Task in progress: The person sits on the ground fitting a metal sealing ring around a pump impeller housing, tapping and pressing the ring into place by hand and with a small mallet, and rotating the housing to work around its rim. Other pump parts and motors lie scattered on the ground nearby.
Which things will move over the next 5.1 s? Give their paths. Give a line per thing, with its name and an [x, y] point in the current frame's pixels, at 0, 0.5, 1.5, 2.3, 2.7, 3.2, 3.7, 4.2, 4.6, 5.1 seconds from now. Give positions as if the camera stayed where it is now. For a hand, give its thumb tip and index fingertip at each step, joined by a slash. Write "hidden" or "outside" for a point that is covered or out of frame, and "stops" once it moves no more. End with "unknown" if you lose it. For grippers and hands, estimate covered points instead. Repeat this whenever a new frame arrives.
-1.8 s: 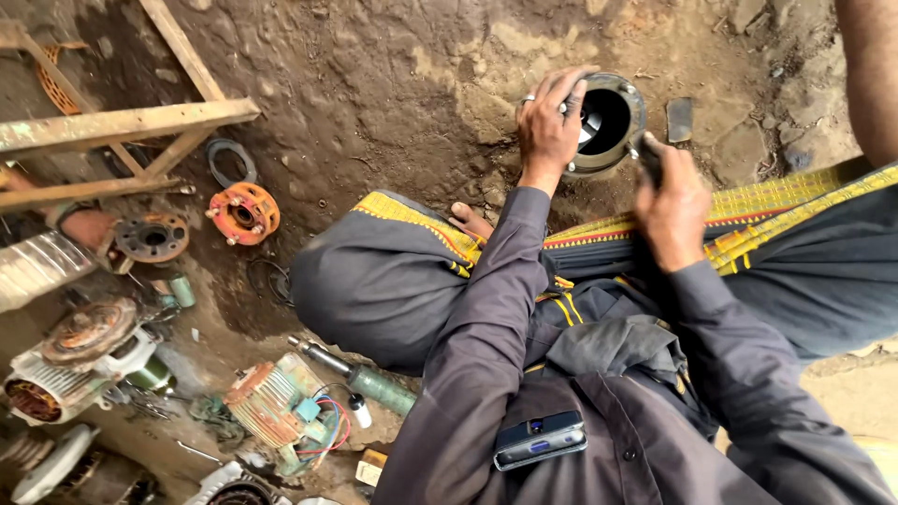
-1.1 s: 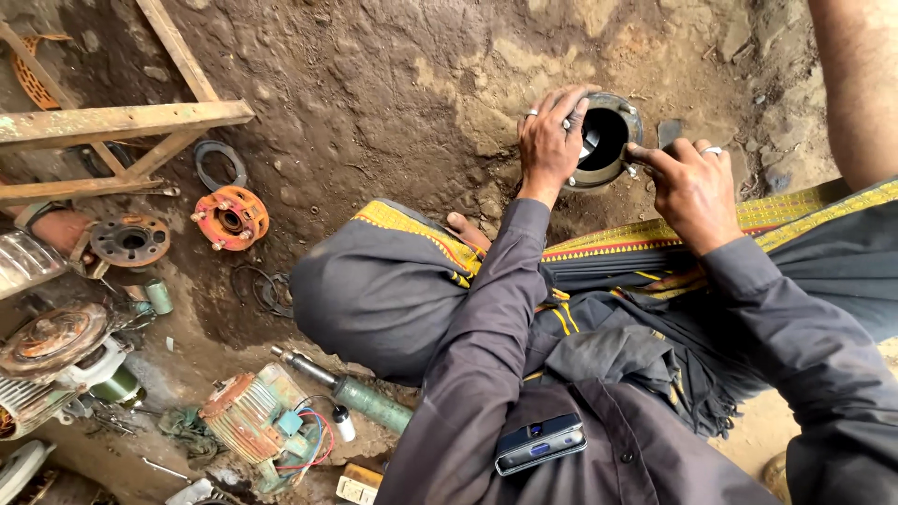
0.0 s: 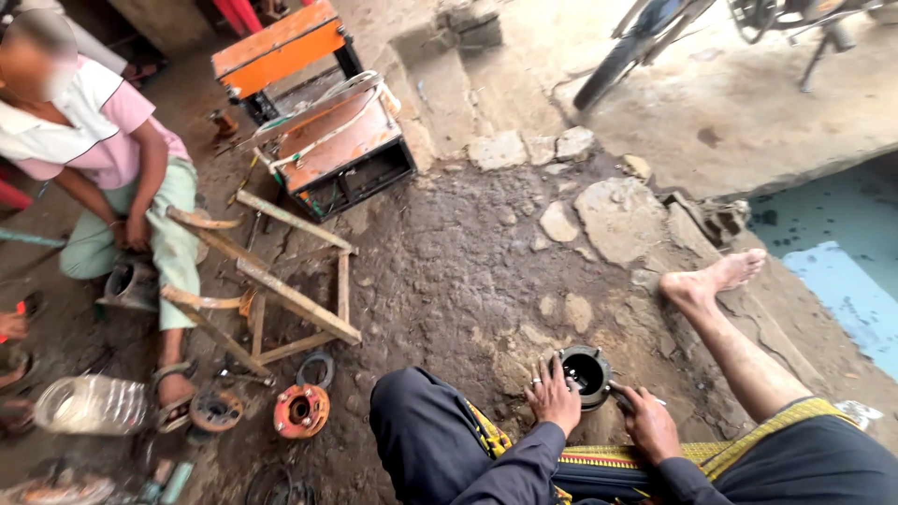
metal sealing ring: [582, 373] [578, 370] [581, 377] [578, 378] [579, 379] [583, 383] [584, 386] [594, 391] stops
cylindrical pump impeller housing: [582, 377] [580, 377] [582, 380] [578, 381] [580, 382] [583, 386] [583, 388] [593, 392] stops
flat metal scraper blade: [622, 397] [631, 390] [665, 375] [640, 405] [635, 406] [632, 406] [638, 411] [627, 438] [616, 444] [609, 446]
left hand: [572, 376]/[553, 348] [565, 366]/[546, 342] [560, 345]/[560, 342] [553, 344]/[555, 347] [569, 343]/[576, 344] [583, 348]/[581, 340] [577, 347]/[580, 339] [581, 358]/[584, 350] stops
right hand: [621, 404]/[620, 385] [632, 394]/[634, 375] [652, 381]/[654, 360] [625, 406]/[632, 389] [619, 406]/[623, 385] [605, 381]/[612, 366] [610, 385]/[622, 374] [622, 448]/[628, 428] [609, 452]/[615, 427] [602, 448]/[607, 431]

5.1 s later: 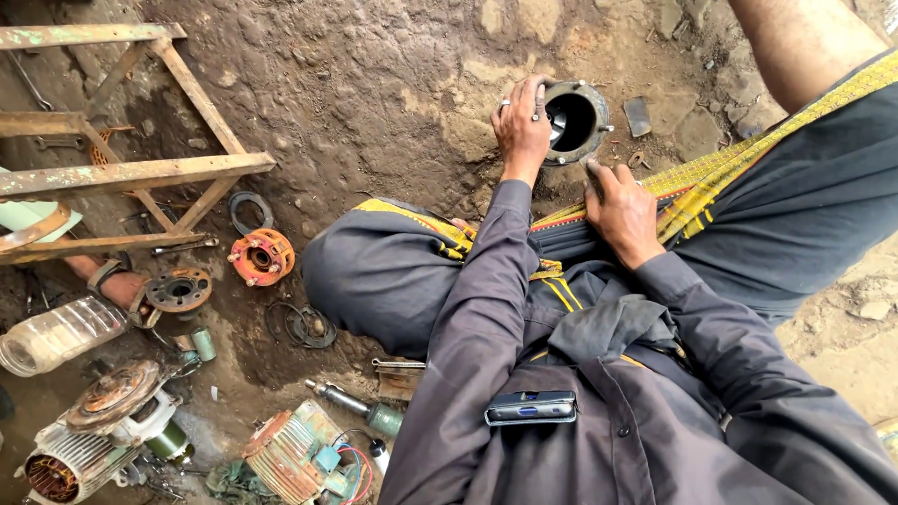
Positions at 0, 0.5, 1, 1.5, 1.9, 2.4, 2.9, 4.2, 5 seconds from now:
flat metal scraper blade: [593, 182] [579, 169] [582, 170] [590, 169] [590, 171] [585, 167] hidden [576, 159] [588, 169]
left hand: [543, 82]/[548, 71] [544, 80]/[548, 66] [541, 79]/[546, 67] [541, 82]/[550, 68] [541, 81]/[549, 70] [541, 80]/[549, 71] [542, 81]/[546, 61] [537, 72]/[540, 57] [537, 89]/[534, 59]
right hand: [586, 187]/[590, 165] [576, 182]/[575, 159] [582, 184]/[581, 159] [585, 178]/[586, 154] [586, 179]/[588, 155] [581, 181]/[582, 155] [585, 194]/[587, 183] [572, 171]/[576, 150] [584, 176]/[590, 157]

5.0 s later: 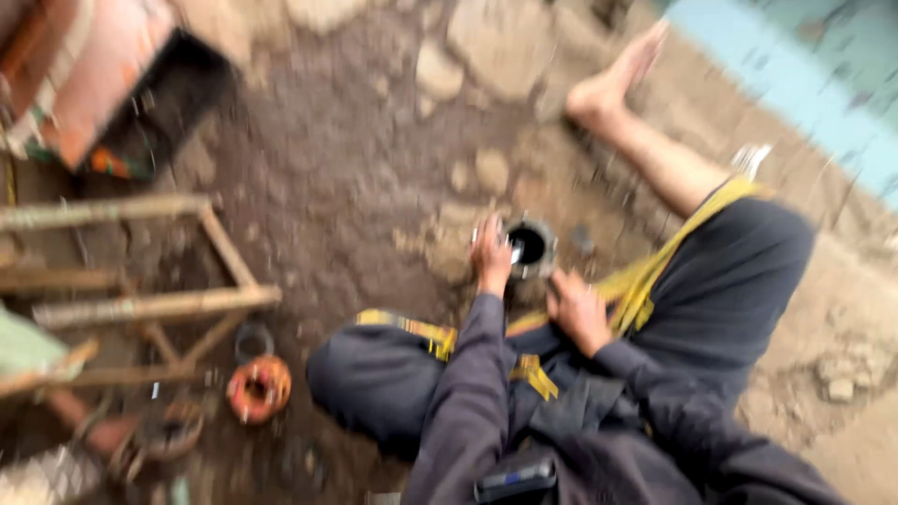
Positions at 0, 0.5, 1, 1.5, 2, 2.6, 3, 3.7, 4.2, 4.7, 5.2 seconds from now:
flat metal scraper blade: [551, 285] [552, 285] [556, 281] [563, 277] [567, 276] [564, 272] [579, 263] [558, 276] [533, 261] [542, 292] [536, 288]
left hand: [502, 228]/[497, 207] [501, 234]/[504, 219] [501, 232]/[502, 220] [500, 232]/[501, 218] [502, 231]/[502, 218] [509, 246]/[475, 237] [523, 277]/[520, 270] [493, 261]/[494, 257] [507, 261]/[506, 253] [514, 264]/[511, 251] [503, 270]/[504, 257]
right hand: [549, 291]/[551, 275] [549, 295]/[549, 277] [554, 289]/[554, 272] [557, 281]/[552, 264] [562, 281]/[556, 266] [557, 277]/[553, 262] [572, 269]/[572, 252] [552, 286]/[551, 262] [544, 275]/[539, 258] [543, 303]/[540, 287] [538, 301]/[533, 285]

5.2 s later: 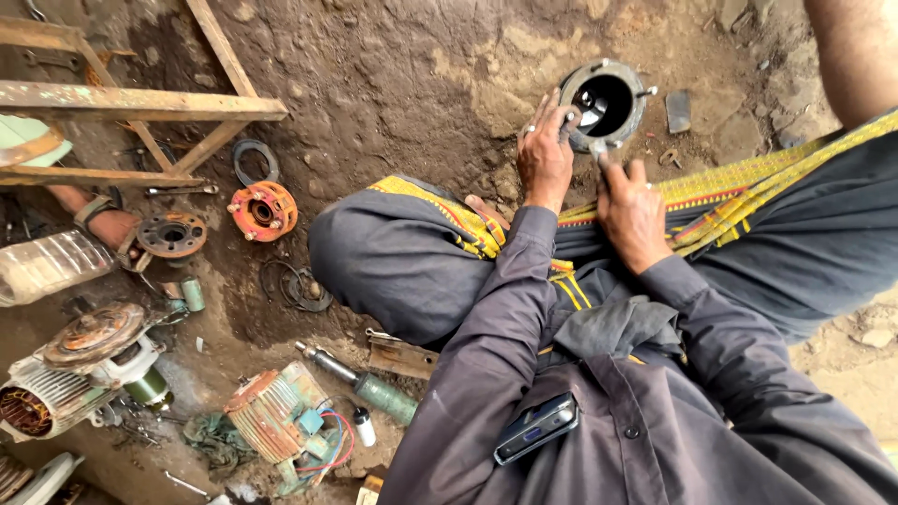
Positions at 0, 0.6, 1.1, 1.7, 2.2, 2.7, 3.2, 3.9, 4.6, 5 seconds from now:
metal sealing ring: [603, 105] [574, 117] [571, 117] [575, 117] [571, 117] [574, 118] [571, 119] [571, 107] [578, 109] [576, 115]
cylindrical pump impeller housing: [600, 108] [586, 111] [583, 113] [585, 111] [582, 113] [584, 114] [581, 114] [578, 106] [585, 105] [585, 110]
flat metal scraper blade: [603, 161] [637, 158] [591, 179] [586, 173] [583, 156] [577, 160] [572, 157] [586, 144] [591, 166] [587, 174]
left hand: [565, 128]/[573, 111] [549, 112]/[537, 98] [569, 146]/[525, 117] [574, 149]/[534, 117] [558, 159]/[537, 118] [557, 162]/[532, 116] [554, 162]/[530, 118] [558, 133]/[533, 98] [566, 160]/[563, 140] [569, 162]/[563, 145]
right hand: [600, 177]/[601, 156] [635, 166]/[642, 148] [596, 192]/[585, 162] [589, 189]/[577, 162] [586, 181]/[577, 151] [592, 188]/[573, 155] [590, 183]/[569, 152] [592, 170]/[591, 133] [592, 197]/[592, 156] [580, 192]/[587, 164]

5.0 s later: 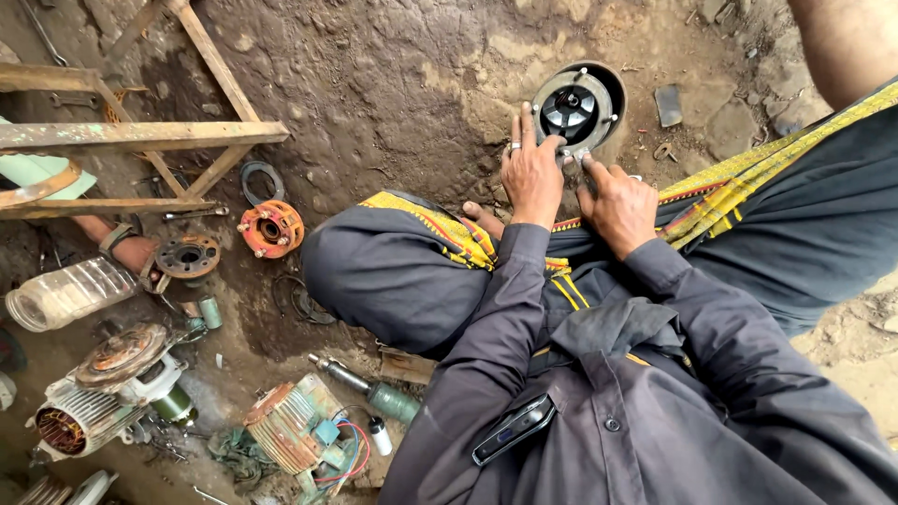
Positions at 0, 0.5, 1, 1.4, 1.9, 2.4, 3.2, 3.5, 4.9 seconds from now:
flat metal scraper blade: [585, 170] [582, 171] [581, 169] [583, 167] [593, 161] [598, 157] [600, 158] [604, 157] [588, 155]
right hand: [579, 188]/[585, 160] [577, 188]/[583, 161] [576, 184]/[579, 159] [580, 185]/[584, 161] [587, 176]/[593, 153] [591, 169]/[596, 147] [594, 169]/[601, 152] [597, 167]/[602, 147] [585, 169]/[585, 142]

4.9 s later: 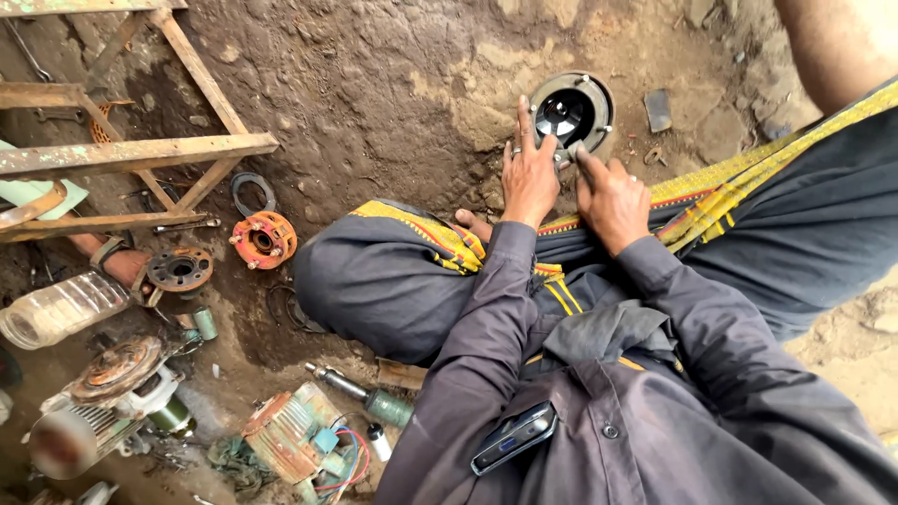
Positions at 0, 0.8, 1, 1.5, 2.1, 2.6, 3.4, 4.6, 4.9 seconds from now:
metal sealing ring: [567, 118] [571, 120] [571, 122] [573, 121] [572, 121] [573, 117] [572, 122] [537, 104] [531, 102]
flat metal scraper blade: [581, 161] [620, 139] [624, 147] [624, 138] [626, 131] [623, 111] [625, 130] stops
gray sandpaper piece: [657, 111] [657, 111] [657, 111] [657, 111] [657, 111] [657, 111] [657, 111] [682, 53] [633, 97]
left hand: [560, 157]/[555, 142] [568, 157]/[557, 150] [553, 162]/[559, 149] [556, 162]/[563, 150] [558, 160]/[561, 147] [563, 157]/[563, 144] [567, 134]/[559, 129] [510, 129]/[524, 143] [504, 126]/[518, 144]
right hand: [579, 176]/[577, 149] [619, 151]/[616, 130] [617, 150]/[611, 126] [617, 133]/[611, 108] [616, 125]/[608, 107] [620, 122]/[610, 102] [651, 133]/[676, 113] [685, 57]/[684, 52] [642, 100]/[644, 94]

